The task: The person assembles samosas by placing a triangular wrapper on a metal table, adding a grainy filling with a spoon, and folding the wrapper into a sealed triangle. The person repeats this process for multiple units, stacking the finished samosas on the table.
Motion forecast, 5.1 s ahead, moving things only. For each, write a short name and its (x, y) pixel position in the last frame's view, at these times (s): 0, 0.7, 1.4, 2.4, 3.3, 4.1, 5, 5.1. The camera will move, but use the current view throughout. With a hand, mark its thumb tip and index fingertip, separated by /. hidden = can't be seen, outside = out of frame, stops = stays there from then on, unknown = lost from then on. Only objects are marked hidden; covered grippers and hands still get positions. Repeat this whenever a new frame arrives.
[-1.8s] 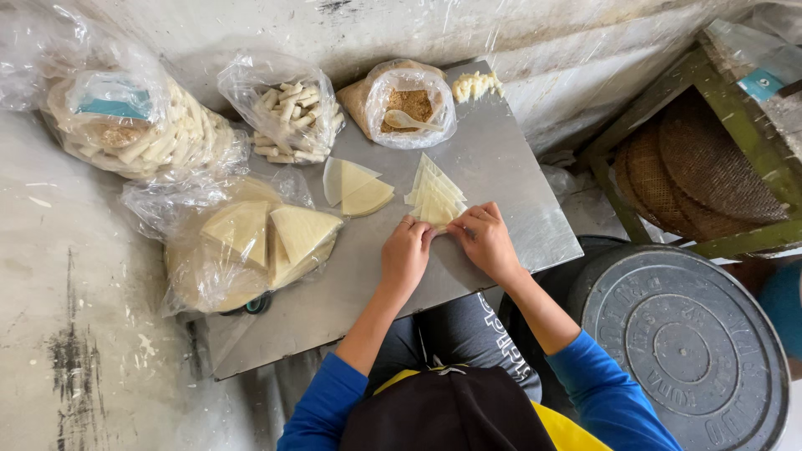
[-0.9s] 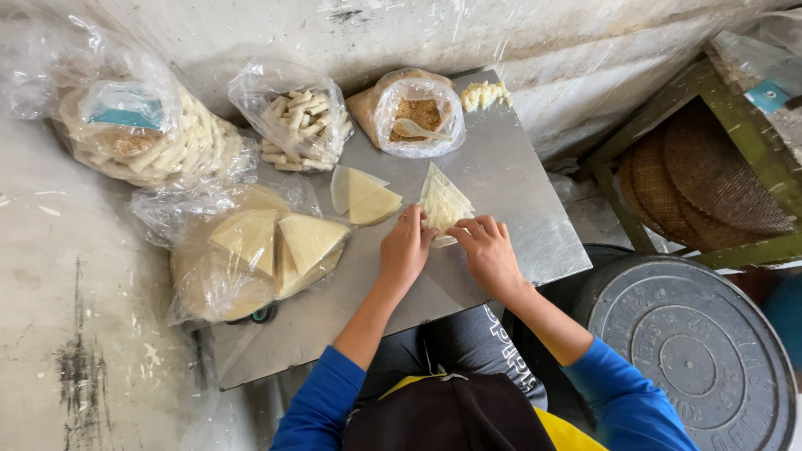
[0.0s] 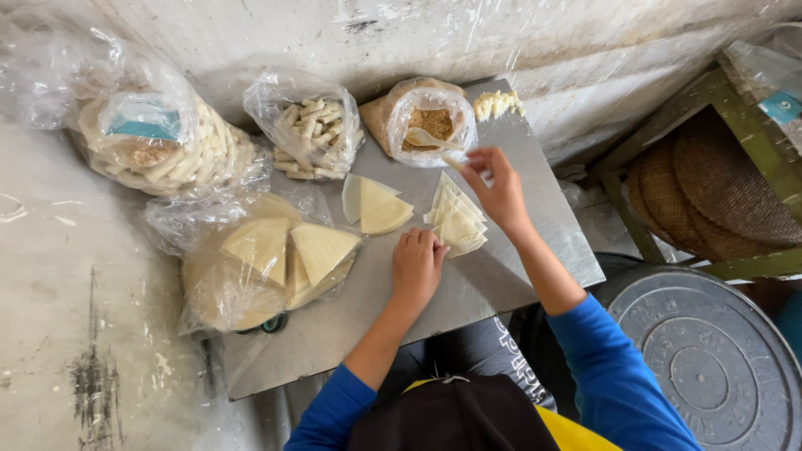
small translucent plastic spoon: (429, 139) (429, 142) (424, 138) (474, 233) (473, 168) (432, 139) stops
right hand: (462, 169)/(471, 153) (451, 150)/(458, 142) (443, 138)/(444, 134) (513, 234)/(510, 228) (511, 177)/(508, 171) (478, 242)/(485, 236) (466, 246)/(470, 228) (461, 250)/(470, 229)

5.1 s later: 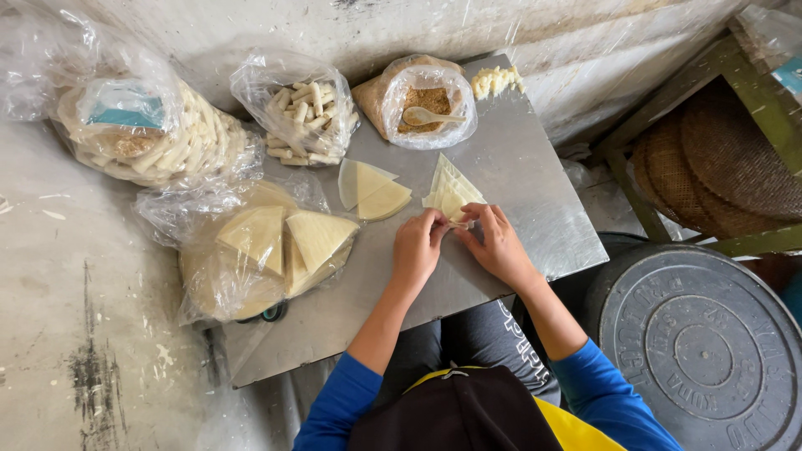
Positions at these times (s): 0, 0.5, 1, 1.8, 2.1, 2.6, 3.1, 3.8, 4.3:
thin triangular pastry wrapper: (455, 219) (452, 212) (456, 217) (454, 216) (451, 208) (454, 190) (472, 176) hidden hidden
left hand: (446, 224)/(443, 222) (443, 216)/(440, 214) (450, 228)/(443, 218) (447, 218)/(443, 216) (448, 214)/(440, 213) (444, 219)/(424, 203) (443, 224)/(426, 219) stops
right hand: (459, 232)/(468, 210) (455, 217)/(469, 199) (468, 227)/(472, 215) (469, 219)/(461, 210) (459, 212)/(457, 207) (470, 198)/(453, 167) (468, 178)/(467, 159) (390, 83)/(396, 82) (451, 118)/(452, 113)

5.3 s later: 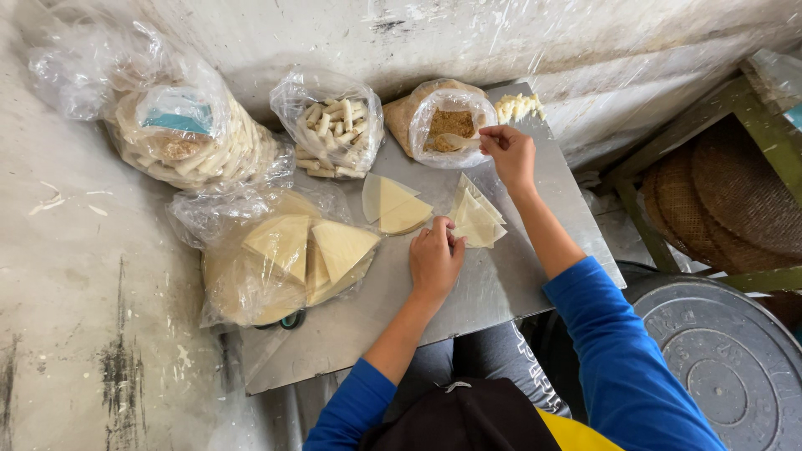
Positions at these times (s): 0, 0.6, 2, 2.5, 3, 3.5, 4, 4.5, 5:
small translucent plastic spoon: (462, 142) (463, 141) (493, 230) (490, 230) (498, 209) (450, 140) stops
left hand: (464, 240)/(452, 228) (465, 239)/(452, 227) (461, 243)/(451, 228) (461, 244)/(452, 226) (461, 243)/(451, 225) (460, 244)/(451, 225) (468, 250)/(457, 226) (468, 239)/(467, 238) (462, 229)/(460, 219)
right hand: (485, 137)/(483, 132) (487, 137)/(486, 132) (524, 233)/(522, 226) (528, 233)/(523, 228) (533, 211)/(530, 203) (486, 162)/(494, 154) (494, 233)/(505, 230) (488, 238)/(486, 227) (471, 229)/(478, 214)

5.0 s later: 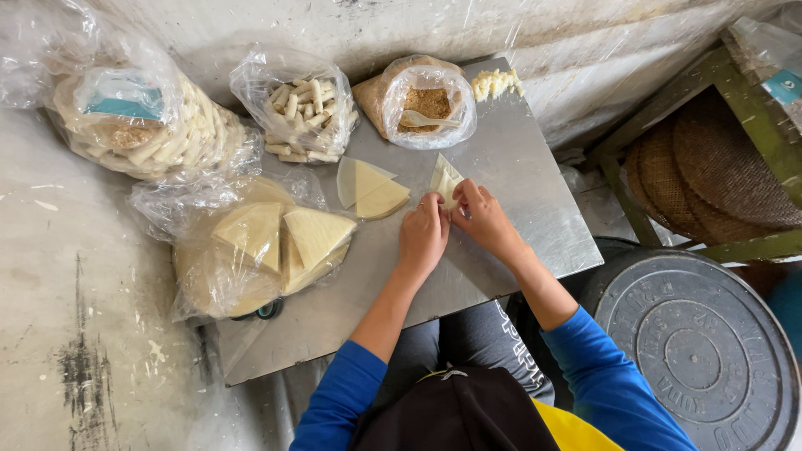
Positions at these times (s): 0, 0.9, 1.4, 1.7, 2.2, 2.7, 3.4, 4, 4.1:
thin triangular pastry wrapper: (450, 200) (458, 216) (455, 218) (453, 220) (451, 192) (453, 171) (412, 110) hidden hidden
left hand: (443, 211)/(441, 201) (451, 229)/(440, 229) (450, 228)/(445, 227) (448, 231)/(436, 220) (435, 173)/(429, 159) (449, 185)/(433, 156) (432, 174)/(422, 173) (438, 201)/(423, 191) (438, 201)/(425, 193)
right hand: (453, 211)/(459, 195) (469, 228)/(482, 223) (466, 230)/(464, 221) (470, 235)/(471, 222) (473, 202)/(454, 169) (466, 185)/(468, 161) (428, 116)/(433, 108) (456, 129)/(459, 122) (457, 128)/(459, 123)

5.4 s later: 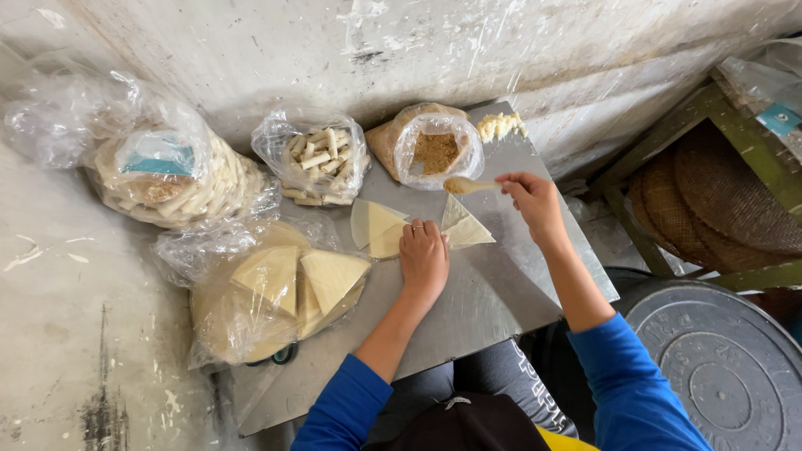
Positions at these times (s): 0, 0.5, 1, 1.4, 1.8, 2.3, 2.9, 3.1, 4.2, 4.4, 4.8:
small translucent plastic spoon: (470, 185) (477, 223) (478, 222) (479, 222) (481, 199) (435, 166) stops
right hand: (508, 185)/(499, 181) (513, 224)/(506, 219) (518, 223)/(513, 218) (518, 223)/(513, 218) (518, 199)/(512, 194) (480, 189)/(486, 180) (485, 225)/(490, 215) (482, 224)/(491, 207) (463, 227)/(465, 214) (467, 225)/(468, 219) (466, 224)/(473, 220)

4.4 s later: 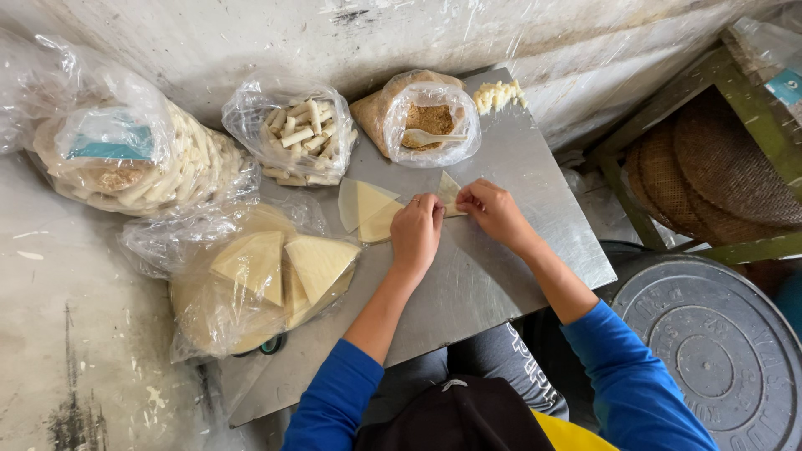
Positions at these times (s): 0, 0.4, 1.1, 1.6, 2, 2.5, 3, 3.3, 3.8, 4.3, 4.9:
thin triangular pastry wrapper: (450, 199) (449, 196) (448, 198) (445, 184) (444, 174) (444, 187) (455, 141) hidden hidden hidden hidden
left hand: (442, 209)/(436, 208) (443, 206)/(435, 209) (439, 205)/(437, 205) (426, 195)/(418, 176) (420, 193)/(411, 174) (439, 201)/(416, 174) (443, 205)/(419, 176) (457, 228)/(461, 216) (472, 238)/(477, 227) (472, 245)/(487, 219) (473, 240)/(489, 211)
right hand: (460, 204)/(461, 197) (459, 202)/(466, 198) (459, 202)/(456, 192) (464, 194)/(444, 166) (474, 190)/(445, 165) (460, 190)/(458, 170) (472, 157)/(475, 150) (344, 138)/(337, 122) (374, 203)/(387, 183) (379, 194)/(387, 182) (385, 189)/(390, 170)

